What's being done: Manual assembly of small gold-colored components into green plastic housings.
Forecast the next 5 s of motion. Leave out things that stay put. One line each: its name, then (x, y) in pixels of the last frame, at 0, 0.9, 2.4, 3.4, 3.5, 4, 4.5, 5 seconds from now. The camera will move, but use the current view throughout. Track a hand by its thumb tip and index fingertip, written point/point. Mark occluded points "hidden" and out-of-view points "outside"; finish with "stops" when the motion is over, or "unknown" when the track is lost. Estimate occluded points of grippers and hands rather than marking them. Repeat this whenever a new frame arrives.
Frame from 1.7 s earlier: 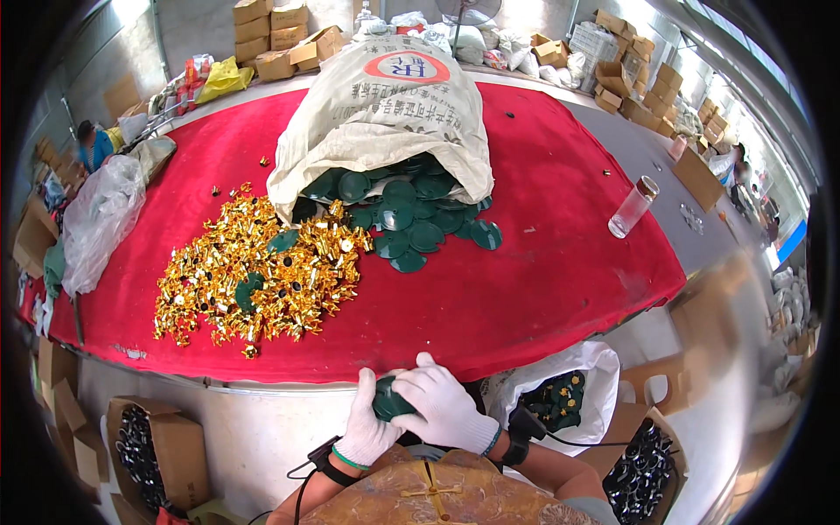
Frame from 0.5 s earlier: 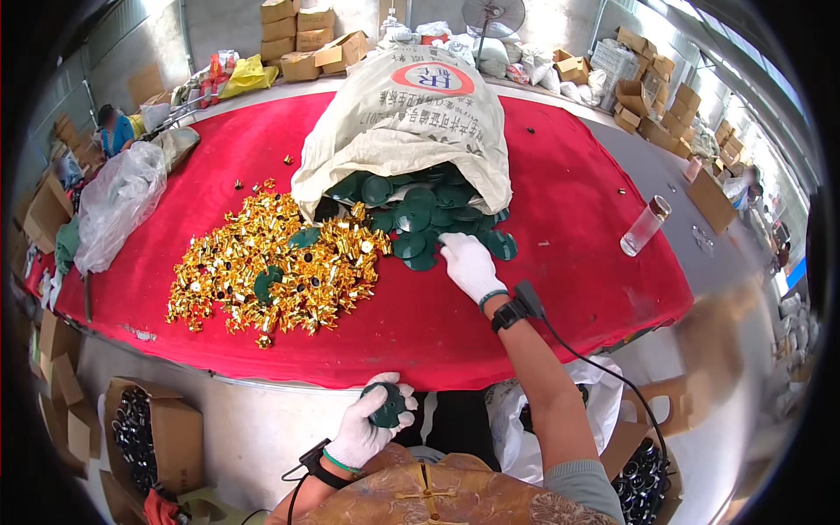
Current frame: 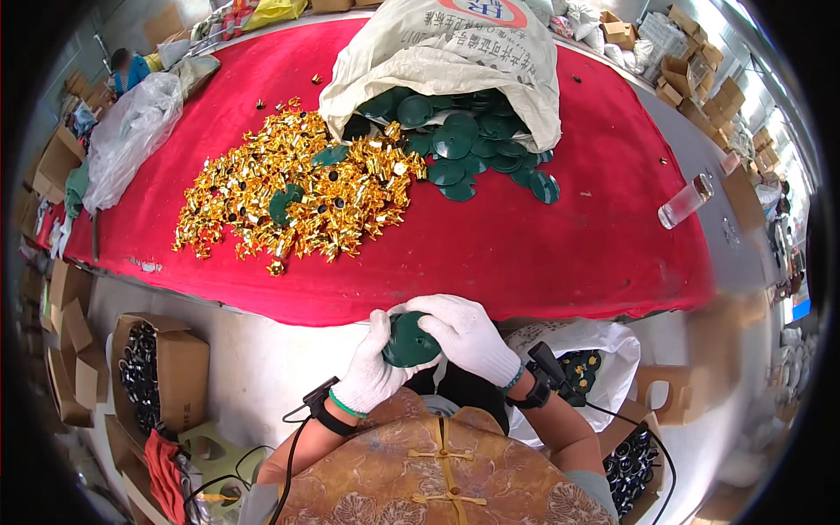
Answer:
stack of green plastic discs: (408, 344) (380, 356) (402, 347) (404, 365) (406, 368) (405, 367) (403, 366) (419, 389)
small gold component: hidden (406, 212) hidden (424, 377) (429, 375) (428, 373) (428, 371) (437, 394)
left hand: (371, 308)/(417, 306) (380, 352)/(397, 326) (414, 339)/(419, 319) (421, 399)/(427, 346) (423, 400)/(429, 351) (425, 397)/(425, 352) (424, 396)/(426, 355) (427, 401)/(440, 369)
right hand: (423, 322)/(410, 310) (402, 234)/(401, 215) (431, 351)/(423, 333) (424, 388)/(426, 364) (425, 385)/(428, 370) (432, 388)/(430, 367) (426, 377)/(436, 357) (436, 376)/(433, 395)

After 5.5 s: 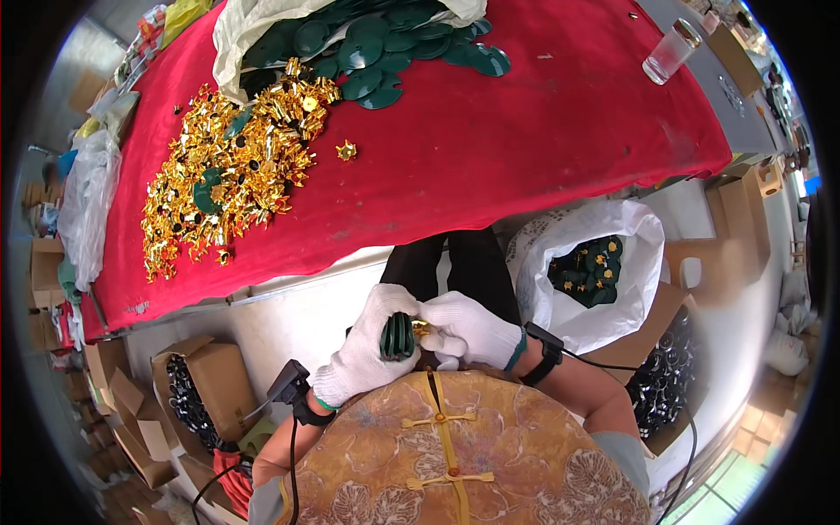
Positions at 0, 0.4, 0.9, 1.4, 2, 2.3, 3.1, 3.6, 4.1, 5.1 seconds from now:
stack of green plastic discs: (398, 337) (391, 328) (386, 324) (387, 320) (391, 326) (388, 320) (391, 320) (389, 319) (393, 327) (395, 328)
small gold component: (421, 328) (415, 316) (409, 316) (412, 319) (409, 322) (413, 313) (418, 321) stops
right hand: (419, 303)/(416, 330) (411, 321)/(416, 324) (411, 323)/(417, 319) (408, 327)/(415, 316) (414, 319)/(416, 318) (413, 322)/(416, 322) (413, 333)/(416, 309) (417, 329)/(421, 312) (420, 307)/(423, 322) (414, 332)/(416, 319)

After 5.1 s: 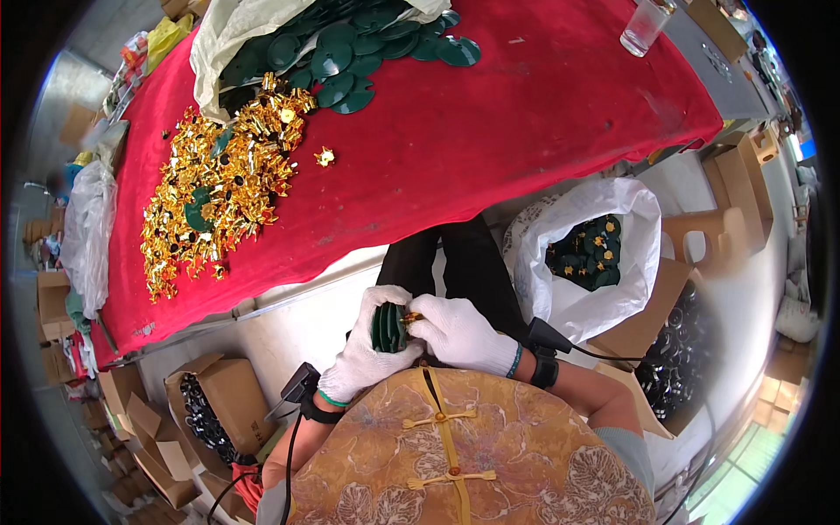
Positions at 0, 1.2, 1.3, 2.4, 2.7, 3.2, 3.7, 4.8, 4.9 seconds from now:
stack of green plastic discs: (388, 328) (396, 307) (391, 308) (400, 311) (406, 321) (408, 330) (403, 322) stops
small gold component: (324, 156) (324, 156) (324, 156) (413, 304) (418, 318) (419, 331) (425, 323) (427, 314) (423, 323)
left hand: (419, 344)/(403, 301) (424, 330)/(409, 285) (421, 331)/(405, 285) (437, 341)/(409, 286) (435, 348)/(417, 299) (437, 360)/(421, 303) (439, 364)/(423, 299) (439, 355)/(427, 305) (442, 358)/(423, 300)
right hand: (408, 330)/(410, 317) (502, 209)/(499, 171) (435, 201)/(426, 155) (422, 312)/(416, 296) (421, 308)/(428, 325) (424, 317)/(429, 327) (421, 335)/(418, 313) (420, 326)/(425, 308) (423, 338)/(423, 309)

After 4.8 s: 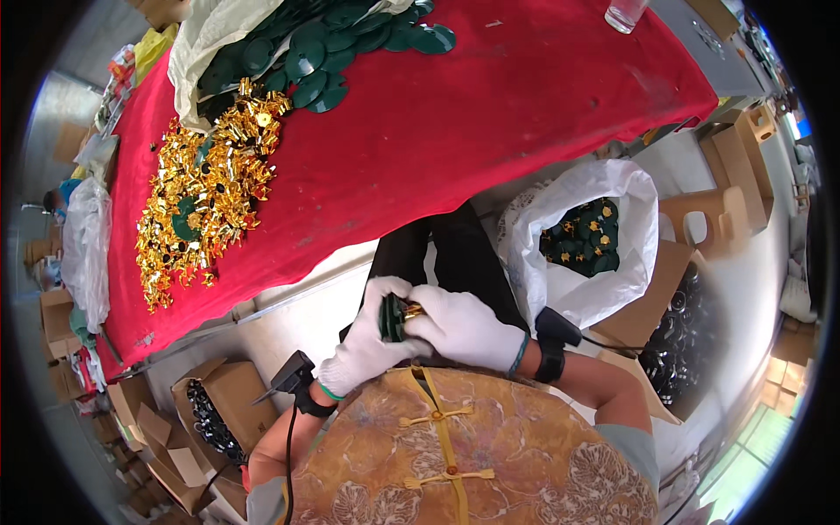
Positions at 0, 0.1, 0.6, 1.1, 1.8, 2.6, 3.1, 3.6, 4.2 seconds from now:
stack of green plastic discs: (392, 318) (392, 316) (398, 331) (400, 336) (403, 337) (397, 325) (394, 331) (402, 338) (400, 337)
small gold component: (413, 310) (410, 320) (415, 326) (413, 330) (416, 326) (412, 325) (410, 324) (417, 328) (418, 326)
right hand: (408, 322)/(413, 303) (413, 334)/(411, 304) (411, 309)/(417, 335) (409, 318)/(419, 322) (416, 312)/(418, 334) (413, 310)/(419, 324) (409, 308)/(414, 332) (414, 314)/(424, 337) (414, 311)/(422, 333)

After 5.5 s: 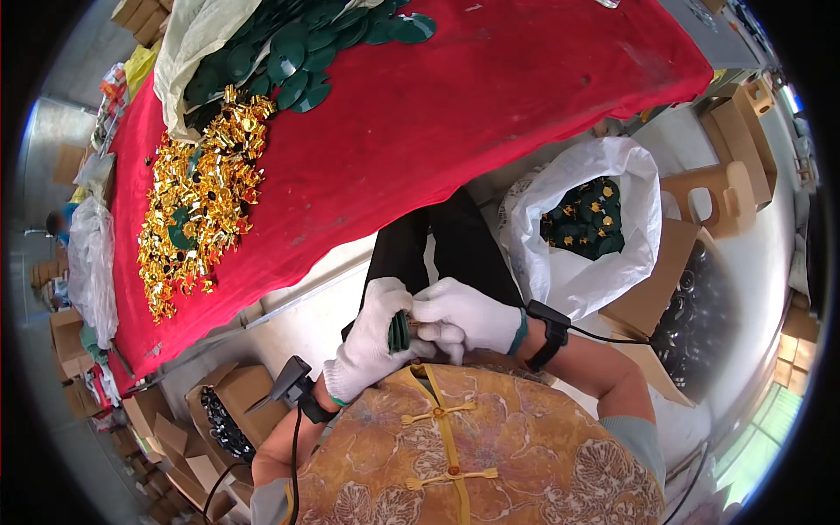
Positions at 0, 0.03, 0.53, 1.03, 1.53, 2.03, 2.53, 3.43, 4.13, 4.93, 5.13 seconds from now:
stack of green plastic discs: (399, 331) (399, 332) (393, 327) (394, 318) (394, 324) (402, 330) (402, 334) (379, 296) (355, 289) (361, 283) (368, 281)
small bunch of green plastic discs: hidden hidden hidden hidden hidden hidden hidden (282, 96) (331, 161) (326, 272) (349, 272)
left hand: (424, 347)/(413, 310) (423, 347)/(412, 309) (431, 348)/(407, 303) (431, 350)/(407, 293) (421, 353)/(408, 298) (419, 341)/(417, 305) (425, 349)/(417, 308) (381, 286)/(389, 263) (341, 277)/(359, 246) (334, 265)/(373, 237) (330, 265)/(367, 239)
right hand: (410, 307)/(421, 329) (410, 308)/(421, 330) (405, 327)/(413, 316) (407, 328)/(410, 302) (416, 328)/(414, 307) (413, 304)/(420, 317) (413, 320)/(420, 312) (419, 154)/(408, 106) (358, 190)/(335, 139) (357, 277)/(337, 246) (369, 262)/(350, 237)

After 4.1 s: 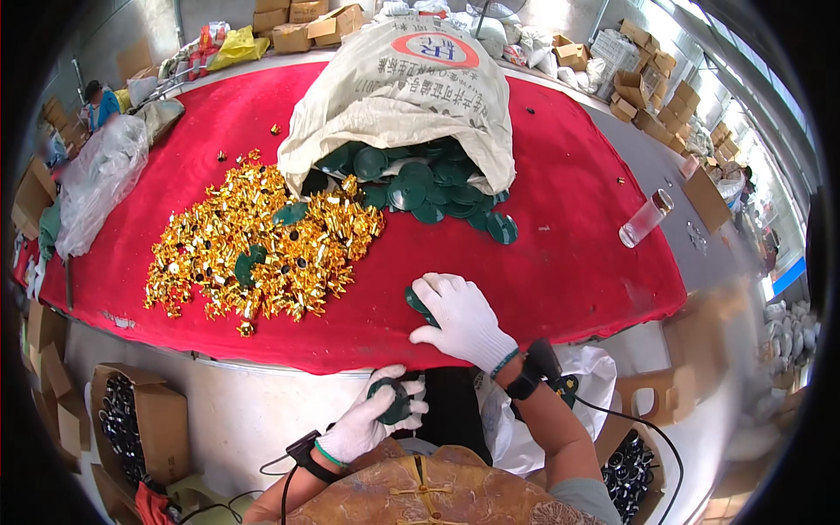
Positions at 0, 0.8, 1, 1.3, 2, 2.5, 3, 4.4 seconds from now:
stack of green plastic discs: (388, 400) (397, 398) (404, 399) (404, 396) (397, 395) (407, 411) (419, 429) (419, 416)
small bunch of green plastic discs: (423, 303) (398, 383) (408, 389) (412, 386) hidden hidden hidden hidden
left hand: (386, 388)/(401, 370) (377, 375)/(412, 367) (376, 374)/(410, 367) (381, 371)/(409, 367) (418, 413)/(403, 365) (417, 421)/(424, 391) (436, 457)/(438, 406) (443, 436)/(427, 384)
right hand: (419, 329)/(423, 284) (400, 393)/(399, 366) (418, 387)/(407, 363) (419, 398)/(414, 367) (399, 417)/(409, 380) (414, 441)/(412, 391) (401, 450)/(407, 395) (401, 438)/(413, 388)

